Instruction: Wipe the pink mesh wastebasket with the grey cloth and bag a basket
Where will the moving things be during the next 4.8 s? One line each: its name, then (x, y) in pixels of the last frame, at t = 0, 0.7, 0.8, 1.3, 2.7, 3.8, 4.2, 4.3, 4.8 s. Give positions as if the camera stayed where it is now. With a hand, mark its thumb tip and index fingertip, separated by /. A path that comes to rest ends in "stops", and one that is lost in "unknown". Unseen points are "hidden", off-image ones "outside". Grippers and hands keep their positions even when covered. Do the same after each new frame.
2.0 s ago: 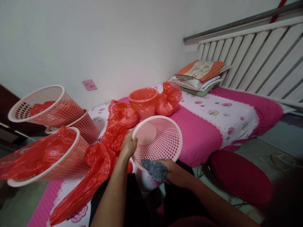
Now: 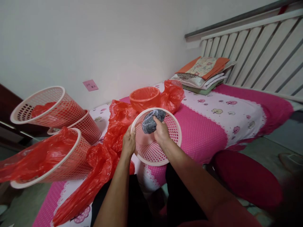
pink mesh wastebasket: (156, 137) (155, 138) (155, 137) (156, 138) (157, 138) (158, 141) (159, 144) stops
grey cloth: (152, 122) (157, 158) (170, 152) (177, 139) (151, 139) (149, 110) (156, 117) (158, 117) (150, 120)
left hand: (135, 126)/(137, 122) (133, 127)/(137, 123) (134, 127)/(137, 123) (136, 133)/(138, 125) (144, 133)/(145, 129) (139, 132)/(138, 121) (140, 136)/(143, 124) stops
right hand: (153, 117)/(153, 115) (163, 162)/(160, 165) (173, 159)/(170, 161) (184, 133)/(181, 131) (163, 130)/(158, 130) (146, 126)/(144, 112) (147, 126)/(141, 119) (147, 123)/(144, 122) (150, 121)/(151, 120)

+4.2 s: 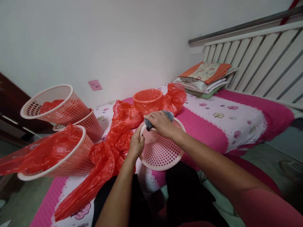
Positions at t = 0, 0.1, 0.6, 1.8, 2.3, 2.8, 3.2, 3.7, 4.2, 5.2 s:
pink mesh wastebasket: (161, 144) (161, 144) (161, 145) (156, 142) (159, 148) (156, 150) (156, 149) (155, 149) (154, 146) (152, 141)
grey cloth: (160, 118) (161, 118) (153, 121) (177, 140) (169, 125) (151, 127) (155, 125) (147, 126) (154, 125) (168, 124)
left hand: (143, 136)/(146, 124) (142, 137)/(147, 125) (142, 137)/(147, 125) (138, 134)/(140, 125) (140, 136)/(140, 125) (139, 137)/(139, 122) (137, 138)/(141, 122) (138, 136)/(138, 120) (136, 135)/(137, 122) (135, 125)/(138, 121)
right hand: (150, 126)/(145, 120) (151, 123)/(147, 122) (153, 122)/(154, 120) (174, 134)/(175, 131) (168, 128)/(167, 125) (149, 129)/(145, 127) (143, 127)/(141, 128) (150, 124)/(147, 125) unknown

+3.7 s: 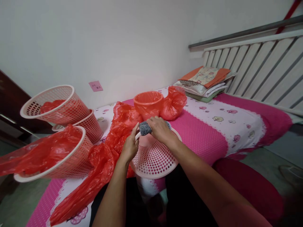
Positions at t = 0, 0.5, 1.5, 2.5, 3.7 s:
pink mesh wastebasket: (155, 152) (154, 149) (153, 144) (154, 137) (156, 140)
grey cloth: (148, 128) (155, 128) (168, 127) (161, 127) (149, 159)
left hand: (139, 139)/(139, 122) (137, 137)/(137, 124) (136, 127)/(138, 123) (139, 120)/(140, 114) (141, 123)/(143, 117)

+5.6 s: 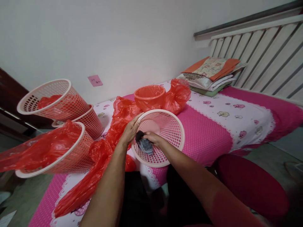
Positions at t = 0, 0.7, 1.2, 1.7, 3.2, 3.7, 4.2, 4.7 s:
pink mesh wastebasket: (158, 138) (160, 140) (160, 141) (161, 141) (161, 132) (157, 136) stops
grey cloth: (144, 143) (155, 161) (147, 139) (146, 140) (154, 152) (154, 131) (148, 133) (142, 134)
left hand: (142, 119)/(145, 113) (145, 121)/(148, 115) (146, 121)/(150, 115) (149, 121)/(152, 115) (145, 127)/(145, 118) (140, 126)/(140, 119) stops
right hand: (140, 132)/(140, 131) (160, 158)/(157, 161) (148, 140)/(147, 139) (142, 135)/(142, 135) (154, 162)/(153, 155) (152, 134)/(150, 129) unknown

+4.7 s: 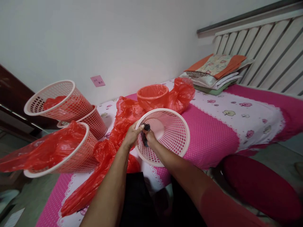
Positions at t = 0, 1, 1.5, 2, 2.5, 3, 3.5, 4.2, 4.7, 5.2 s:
grey cloth: (145, 134) (161, 164) hidden hidden (153, 162) (170, 155) (165, 153) (162, 126) (155, 130) (147, 134)
left hand: (146, 125)/(146, 119) (142, 133)/(148, 123) (146, 132)/(150, 122) (146, 132)/(152, 124) (145, 133)/(152, 123) (145, 133)/(151, 123) (147, 132)/(148, 121) (146, 126)/(145, 118) (147, 127)/(147, 120) (144, 126)/(144, 119)
right hand: (141, 127)/(140, 127) (166, 165)/(160, 169) unknown

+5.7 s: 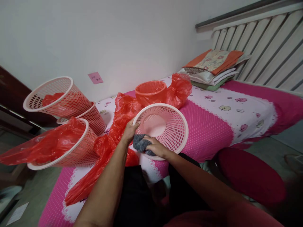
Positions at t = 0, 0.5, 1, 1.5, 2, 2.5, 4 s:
pink mesh wastebasket: (160, 131) (163, 133) (164, 135) (165, 134) (168, 129) (160, 125) (167, 130)
grey cloth: (143, 144) (154, 119) (159, 137) (168, 170) (197, 174) (208, 143) (155, 129)
left hand: (142, 122)/(143, 117) (142, 128)/(147, 117) (143, 128)/(148, 118) (144, 128)/(150, 118) (151, 119)/(154, 109) (143, 115)/(144, 107) (145, 119)/(151, 118)
right hand: (144, 148)/(141, 146) (155, 122)/(152, 120) unknown

